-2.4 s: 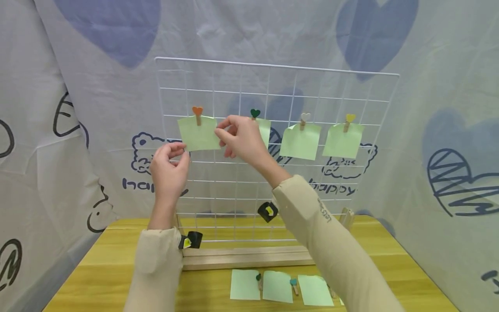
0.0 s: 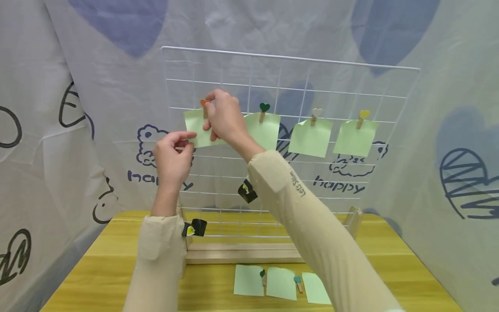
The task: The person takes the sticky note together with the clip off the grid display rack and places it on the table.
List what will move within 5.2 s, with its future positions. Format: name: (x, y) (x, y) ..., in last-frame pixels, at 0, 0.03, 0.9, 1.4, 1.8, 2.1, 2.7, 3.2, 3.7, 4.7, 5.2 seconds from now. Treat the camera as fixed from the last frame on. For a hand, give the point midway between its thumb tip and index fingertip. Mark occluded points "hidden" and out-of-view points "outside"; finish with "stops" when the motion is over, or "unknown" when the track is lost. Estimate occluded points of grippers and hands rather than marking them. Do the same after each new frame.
light green sticky note: (201, 128) (201, 128) (203, 128) (206, 128) (207, 129) (207, 132) (213, 145) (220, 159) (225, 178) (229, 212) (229, 230)
orange heart wooden clip: (205, 106) (205, 106) (208, 101) (218, 99) (225, 105) (225, 113) (236, 133) (245, 149) (252, 171) (261, 207) (261, 222)
left hand: (194, 140) (194, 140) (195, 140) (194, 141) (195, 142) (195, 145) (201, 156) (208, 170) (213, 188) (218, 219) (218, 236)
right hand: (206, 105) (206, 105) (211, 99) (220, 97) (226, 105) (228, 113) (237, 129) (246, 146) (254, 167) (262, 201) (263, 216)

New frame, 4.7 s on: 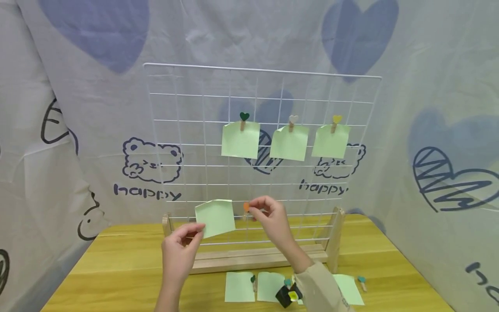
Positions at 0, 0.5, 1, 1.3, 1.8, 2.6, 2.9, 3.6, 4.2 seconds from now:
light green sticky note: (215, 218) (217, 236) (221, 252) (215, 259) (206, 267) (205, 277) (205, 282) (203, 286) (204, 289)
orange heart wooden clip: (246, 211) (248, 226) (247, 246) (243, 254) (237, 262) (227, 271) (226, 276) (223, 284) (222, 286)
left hand: (205, 225) (206, 242) (209, 257) (204, 262) (196, 270) (195, 279) (195, 282) (194, 286) (194, 290)
right hand: (248, 205) (249, 220) (247, 238) (244, 245) (238, 251) (229, 261) (227, 265) (225, 273) (224, 274)

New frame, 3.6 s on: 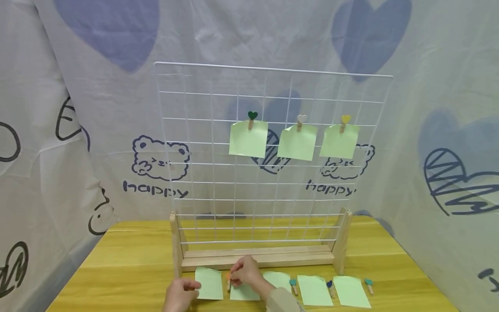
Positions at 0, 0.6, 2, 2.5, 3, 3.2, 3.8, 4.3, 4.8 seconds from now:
left hand: (200, 283) (200, 287) (203, 273) (205, 252) (210, 232) (213, 227) (213, 215) (216, 202) (220, 191)
right hand: (230, 271) (229, 272) (234, 271) (235, 252) (241, 226) (241, 220) (243, 202) (248, 186) (253, 166)

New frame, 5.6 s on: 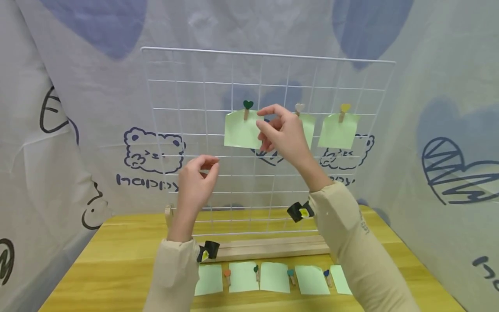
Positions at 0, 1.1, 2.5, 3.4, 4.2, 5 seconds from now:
dark green heart wooden clip: (247, 108) (247, 109) (247, 110) (247, 111) (247, 109) (254, 100)
left hand: (219, 163) (225, 144) stops
right hand: (254, 122) (244, 104) (245, 107) (246, 107) (247, 105) (255, 98)

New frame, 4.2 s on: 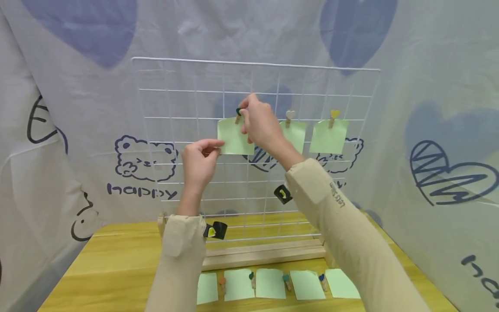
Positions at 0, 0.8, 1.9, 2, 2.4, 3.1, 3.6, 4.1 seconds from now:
light green sticky note: (235, 137) (236, 138) (235, 173) (235, 177) (235, 198) (222, 220) (214, 234) (205, 253)
dark green heart wooden clip: (239, 115) (245, 107) (248, 161) (250, 167) (256, 191) (254, 217) (249, 229) (244, 243)
left hand: (221, 148) (220, 149) (220, 182) (220, 186) (219, 206) (207, 226) (201, 241) (192, 256)
right hand: (239, 112) (247, 106) (251, 156) (252, 162) (258, 186) (255, 210) (250, 223) (244, 236)

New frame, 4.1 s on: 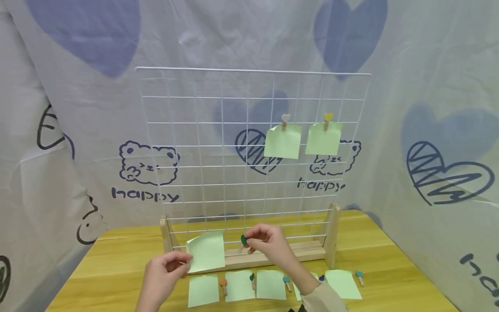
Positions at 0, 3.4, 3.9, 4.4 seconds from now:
right hand: (244, 235) (223, 306) (225, 303) (229, 294)

